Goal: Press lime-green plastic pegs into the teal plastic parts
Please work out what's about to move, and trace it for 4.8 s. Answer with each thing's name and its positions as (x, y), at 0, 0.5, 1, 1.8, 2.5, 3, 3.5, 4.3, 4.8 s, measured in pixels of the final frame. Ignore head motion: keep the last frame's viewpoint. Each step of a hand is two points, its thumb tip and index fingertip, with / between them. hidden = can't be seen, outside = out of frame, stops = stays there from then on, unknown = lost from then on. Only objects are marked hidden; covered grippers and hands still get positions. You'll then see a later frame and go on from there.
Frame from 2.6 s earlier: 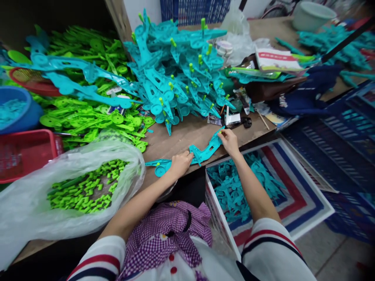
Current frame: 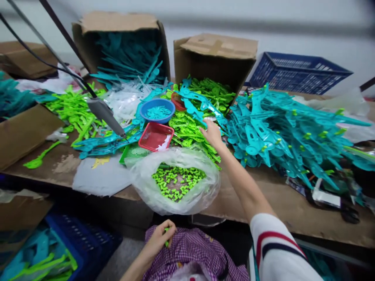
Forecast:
pair of long teal plastic parts: (200, 118) (203, 107) (223, 134) (268, 194) (213, 178) (221, 178) (260, 200) (276, 209) (268, 204)
handful of lime-green pegs: (167, 237) (161, 229) (172, 198) (192, 197) (197, 199) hidden hidden hidden hidden
left hand: (178, 227)/(175, 234) (168, 224)/(167, 231) (178, 190)/(179, 195) (200, 193)/(195, 195) (203, 200)/(202, 202) (200, 199)/(197, 198) (194, 189)/(192, 188) (224, 189)/(219, 180) (217, 194)/(215, 189)
right hand: (202, 128)/(203, 122) (199, 113)/(197, 102) unknown

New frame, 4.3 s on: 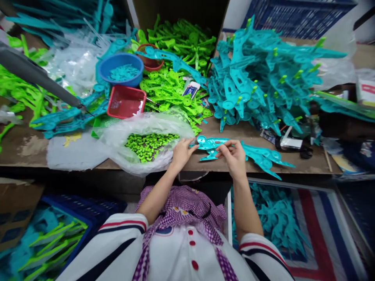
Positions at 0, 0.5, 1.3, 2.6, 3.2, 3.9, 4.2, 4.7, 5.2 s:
pair of long teal plastic parts: (241, 151) (237, 150) (233, 148) (241, 142) stops
handful of lime-green pegs: hidden hidden hidden hidden (197, 167) hidden hidden hidden (186, 155)
left hand: (200, 145)/(197, 139) (196, 152)/(194, 148) (196, 151)/(195, 149) (209, 144)/(204, 142) (197, 150)/(200, 144) (198, 158)/(195, 152) (197, 159)/(195, 155) (196, 159)/(195, 155) (179, 143)/(191, 141)
right hand: (221, 142)/(222, 143) (206, 143)/(206, 146) (200, 147)/(202, 151) (210, 160)/(210, 154) (199, 159)/(196, 156) (207, 149)/(205, 148) (202, 149)/(201, 149) (200, 152)/(199, 152) (191, 159)/(188, 152)

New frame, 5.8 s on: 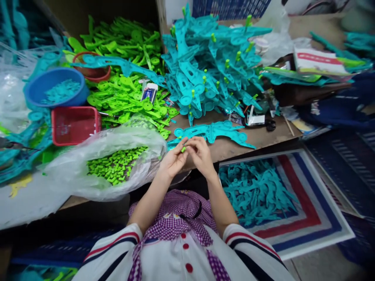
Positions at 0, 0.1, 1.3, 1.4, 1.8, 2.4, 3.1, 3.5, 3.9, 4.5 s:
pair of long teal plastic parts: (211, 132) (211, 132) (206, 132) (206, 132) (206, 132) (208, 132) (213, 131) (205, 136) (204, 138) (204, 139)
handful of lime-green pegs: (183, 149) (190, 145) hidden hidden hidden hidden (222, 134) hidden hidden hidden
left hand: (181, 144)/(184, 134) (189, 141)/(192, 132) (223, 136)/(224, 131) (223, 135)/(224, 131) (224, 136)/(224, 131) (224, 136)/(226, 129) (226, 116)/(235, 124) (217, 144)/(217, 132) (217, 144)/(217, 135) (217, 145)/(217, 137)
right hand: (189, 146)/(186, 144) (223, 137)/(219, 135) (249, 138)/(248, 139) (249, 139)/(248, 139) (246, 139)/(245, 140) (246, 140)/(245, 140) (225, 135)/(224, 134) (236, 123)/(235, 126) (233, 129)/(231, 131) (229, 133)/(229, 134)

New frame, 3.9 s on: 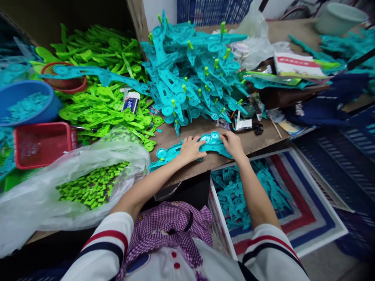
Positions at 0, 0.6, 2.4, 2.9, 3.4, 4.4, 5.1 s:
pair of long teal plastic parts: (192, 147) (192, 148) (269, 39) hidden hidden hidden hidden
long teal plastic part: (105, 76) (105, 76) (105, 76) (105, 76) (105, 76) (94, 70) (69, 154)
left hand: (205, 153)/(205, 143) (205, 154)/(205, 144) (139, 213)/(145, 205) (141, 212)/(148, 208) (128, 219)/(136, 214) (44, 61)/(56, 64) outside
right hand: (220, 135)/(219, 137) (217, 140)/(217, 141) (262, 70)/(261, 84) unknown

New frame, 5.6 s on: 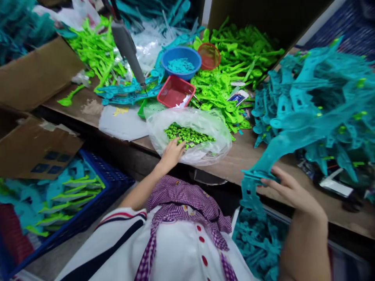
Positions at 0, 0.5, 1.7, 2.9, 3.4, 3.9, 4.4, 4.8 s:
long teal plastic part: (258, 176) (261, 174) (265, 172) (274, 177) (275, 177) (275, 177) (278, 179) (267, 176)
handful of lime-green pegs: hidden hidden (194, 139) hidden (220, 152) (221, 150) hidden hidden
left hand: (182, 151)/(186, 146) (182, 146)/(186, 146) (200, 123)/(198, 130) (230, 161)/(231, 155) (229, 142)/(231, 147) (223, 133)/(231, 144) (273, 171)/(272, 170) (269, 182)/(270, 175)
right hand: (260, 179)/(257, 171) (261, 158)/(262, 161) (242, 162)/(241, 161) (236, 159)/(234, 158) (235, 151)/(237, 146) (224, 153)/(222, 151) (306, 181)/(304, 184) (319, 182)/(315, 181)

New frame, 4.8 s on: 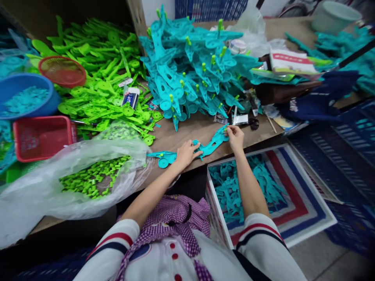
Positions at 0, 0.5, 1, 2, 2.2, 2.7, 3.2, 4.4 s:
long teal plastic part: (198, 149) (196, 150) (195, 149) (204, 157) (229, 148) (213, 7) (191, 38) hidden
left hand: (202, 153)/(200, 145) (202, 153)/(201, 146) (202, 152)/(200, 145) (117, 169)/(122, 155) (106, 167)/(115, 154) (108, 182)/(111, 172) (108, 205)/(111, 196) (177, 175)/(177, 161)
right hand: (227, 128)/(227, 128) (225, 129)/(224, 128) (222, 131)/(220, 129) (211, 162)/(207, 150) (237, 157)/(241, 139) outside/(194, 9) (172, 39)/(176, 37) (184, 194)/(185, 187)

